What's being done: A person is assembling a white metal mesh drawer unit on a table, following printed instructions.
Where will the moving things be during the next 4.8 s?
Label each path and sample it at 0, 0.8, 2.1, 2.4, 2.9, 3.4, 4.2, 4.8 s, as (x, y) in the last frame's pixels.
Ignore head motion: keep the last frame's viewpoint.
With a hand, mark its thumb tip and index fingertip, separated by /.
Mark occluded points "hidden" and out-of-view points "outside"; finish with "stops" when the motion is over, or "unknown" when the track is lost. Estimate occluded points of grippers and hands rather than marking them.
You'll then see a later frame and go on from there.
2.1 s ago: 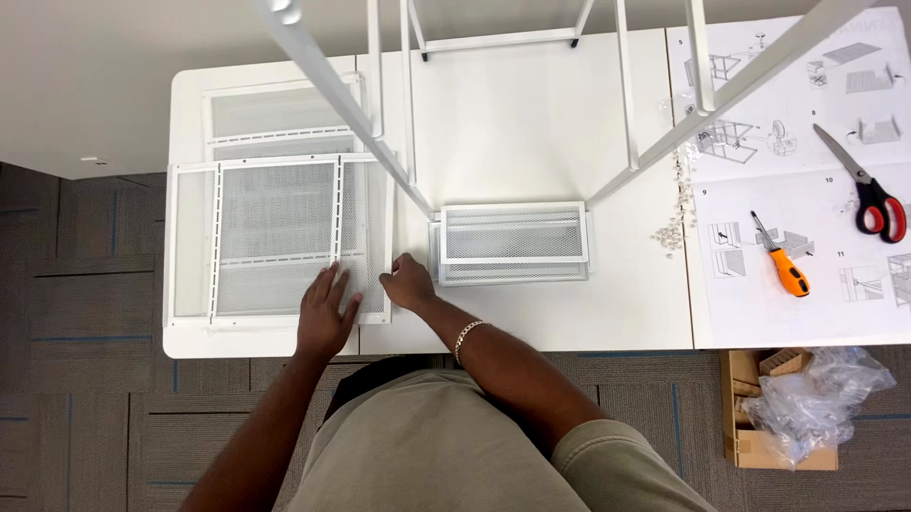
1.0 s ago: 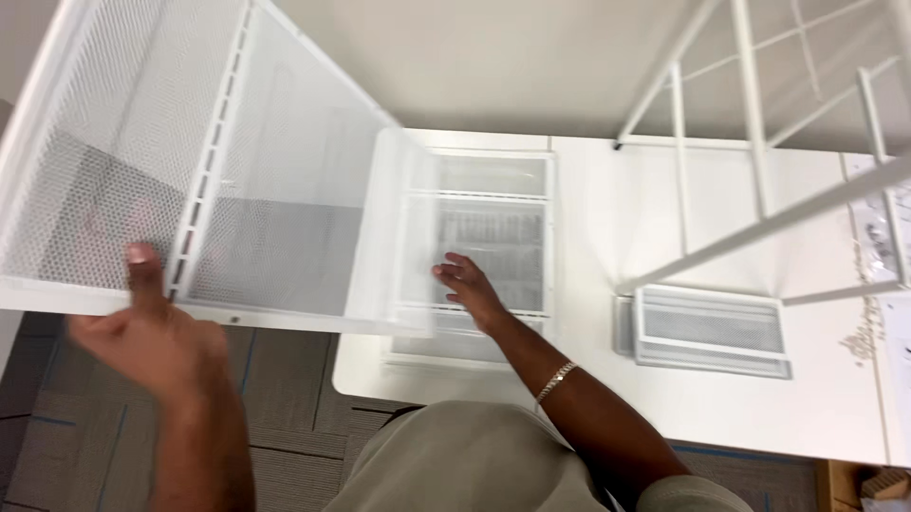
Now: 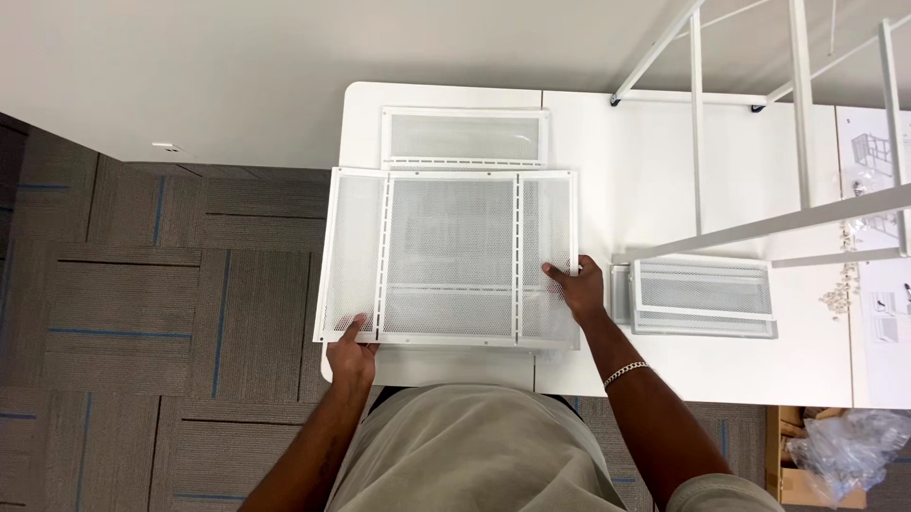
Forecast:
left hand: (361, 318)/(355, 316) (517, 290)/(516, 227) (517, 289)/(517, 232) (521, 289)/(517, 232) (516, 285)/(518, 232) (499, 272)/(514, 236) (519, 288)/(519, 217) (517, 290)/(518, 221)
right hand: (543, 265)/(562, 262) (545, 258)/(566, 258) (552, 266)/(574, 258) (551, 265)/(572, 257) (533, 266)/(547, 256) (505, 269)/(519, 254) (536, 279)/(525, 239) (509, 281)/(503, 250)

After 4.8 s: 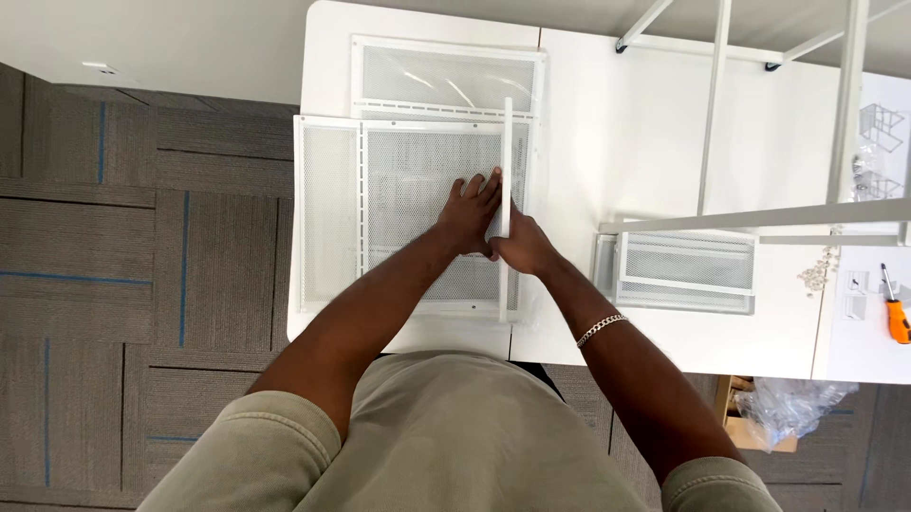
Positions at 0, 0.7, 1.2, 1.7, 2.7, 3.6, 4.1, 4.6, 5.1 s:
left hand: (497, 260)/(503, 185) (497, 260)/(503, 183) (500, 261)/(503, 183) (473, 230)/(456, 177) (324, 223)/(297, 215) (340, 228)/(333, 213) (347, 227)/(332, 201) (356, 227)/(350, 190) (366, 226)/(347, 189)
right hand: (490, 255)/(485, 220) (504, 245)/(504, 203) (501, 245)/(499, 205) (501, 225)/(523, 174) (366, 258)/(360, 188) (372, 255)/(360, 188) (371, 249)/(357, 186) (365, 253)/(356, 186) (373, 250)/(361, 188)

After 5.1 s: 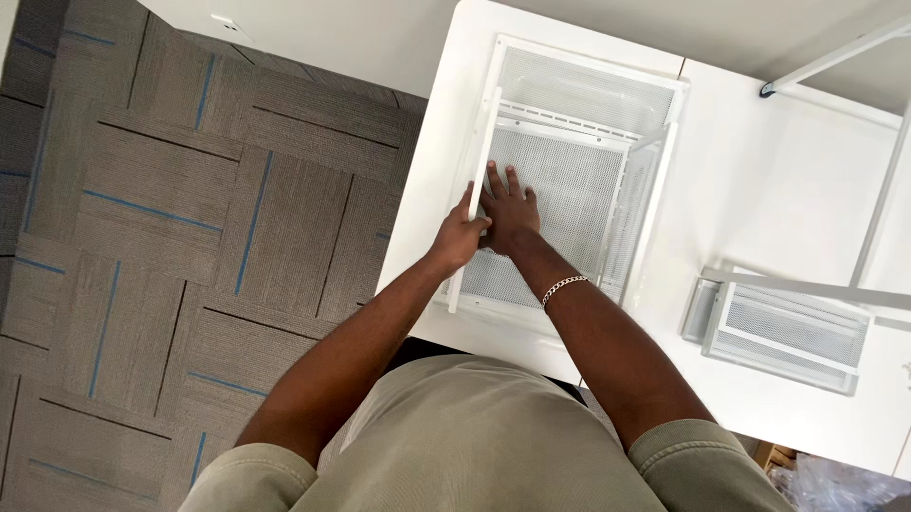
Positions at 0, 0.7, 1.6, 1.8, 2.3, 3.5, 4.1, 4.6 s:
large white foldable mesh drawer panel: (542, 225) (541, 226) (541, 226) (541, 226) (541, 226) (586, 240) (590, 242) (595, 242)
left hand: (491, 221)/(475, 181) (463, 195)/(451, 174) (481, 238)/(465, 203) (545, 258)/(540, 226) (647, 280)/(629, 251) (639, 307)/(636, 285) (641, 312)/(633, 285) (619, 334)/(615, 306)
right hand: (475, 244)/(476, 182) (585, 262)/(609, 232) (646, 350)/(659, 327) (719, 374)/(728, 352) (838, 416)/(841, 397) (832, 426)/(831, 406) (843, 425)/(841, 403) (836, 403)/(838, 382)

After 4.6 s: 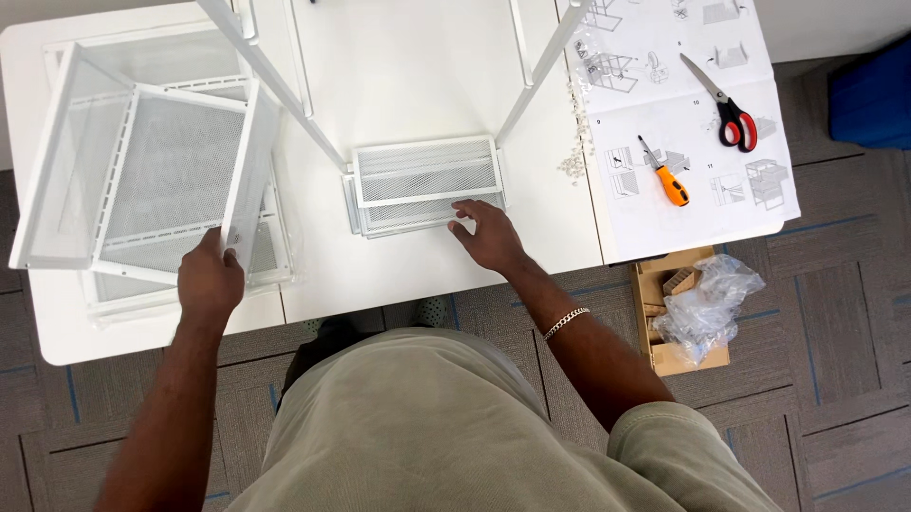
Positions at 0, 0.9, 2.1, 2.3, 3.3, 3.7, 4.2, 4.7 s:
large white foldable mesh drawer panel: (171, 185) (173, 193) (188, 178) (177, 190) (164, 190) stops
small white mesh end panel: (427, 172) (427, 172) (427, 172) (427, 172) (427, 172) (424, 172) (418, 145) (419, 189)
left hand: (228, 255)/(221, 233) (250, 221)/(235, 213) (168, 287)/(175, 269) (140, 295)/(148, 278) (180, 273)/(182, 259) (195, 271)/(191, 253) (307, 240)/(308, 225) (333, 243)/(312, 206)
right hand: (454, 224)/(452, 206) (464, 238)/(462, 224) (479, 211)/(481, 204) (482, 212)/(483, 205) (454, 202)/(451, 180) (444, 197)/(445, 192) (438, 137)/(438, 132) (442, 176)/(445, 173)

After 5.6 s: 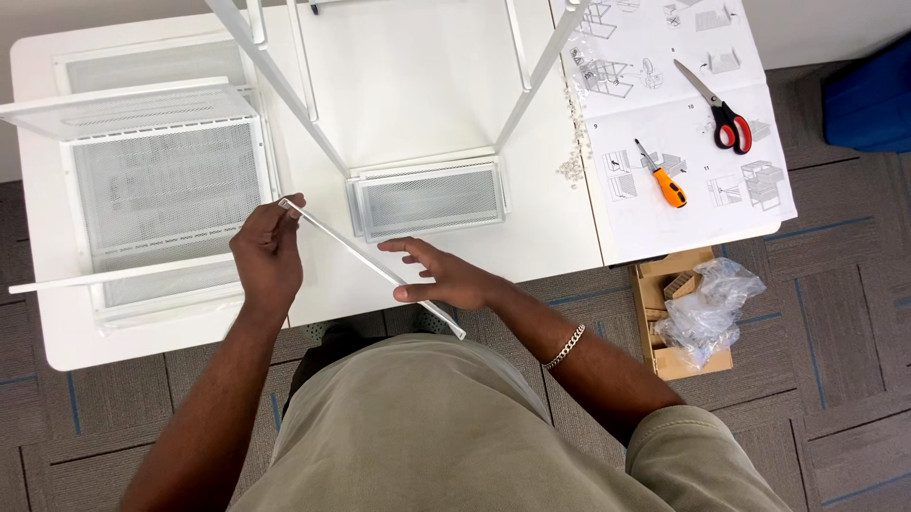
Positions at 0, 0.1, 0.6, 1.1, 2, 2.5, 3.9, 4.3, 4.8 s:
small white mesh end panel: (373, 266) (372, 268) (327, 279) (257, 231) (109, 207) (194, 206) (283, 175) (257, 163) (249, 165)
left hand: (293, 210)/(301, 200) (292, 212)/(301, 201) (239, 213)/(246, 203) (151, 207)/(138, 177) (31, 140)/(35, 131) (196, 241)/(193, 241) (191, 251)/(211, 244) (205, 270)/(222, 263) (218, 274)/(237, 268)
right hand: (391, 296)/(382, 245) (390, 297)/(378, 242) (342, 307)/(320, 255) (297, 234)/(250, 229) (170, 297)/(163, 188) (224, 153)/(229, 169) (279, 180)/(297, 179) (248, 167)/(260, 159) (239, 170)/(254, 163)

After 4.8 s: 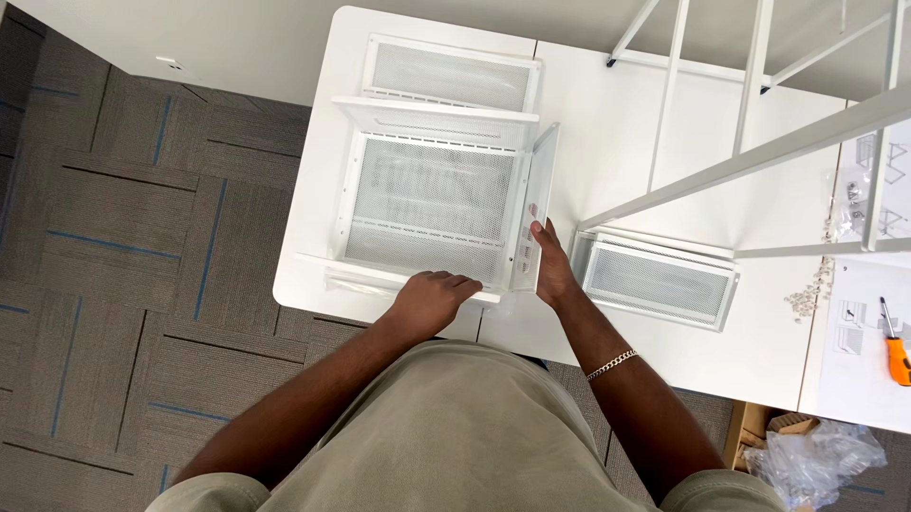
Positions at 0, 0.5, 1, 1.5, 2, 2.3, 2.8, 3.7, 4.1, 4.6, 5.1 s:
small white mesh end panel: (534, 210) (522, 216) (520, 214) (522, 197) (519, 194) (518, 193) (511, 213) (505, 229) stops
left hand: (460, 292)/(475, 291) (464, 301)/(478, 300) (469, 292)/(482, 290) (473, 267)/(484, 262) (481, 266)/(501, 256) (501, 283)/(491, 265) (499, 296)/(484, 286) (483, 303)/(467, 295) (479, 301)/(467, 290) (483, 298)/(462, 300) (481, 294)/(458, 297)
right hand: (532, 216)/(525, 202) (524, 229)/(527, 215) (524, 227)/(524, 217) (524, 201)/(522, 199) (514, 208)/(516, 203) (515, 208)/(516, 206) (502, 225)/(511, 219) (520, 263)/(515, 249) (590, 311)/(572, 298) (643, 333)/(624, 326) (671, 345)/(655, 335)

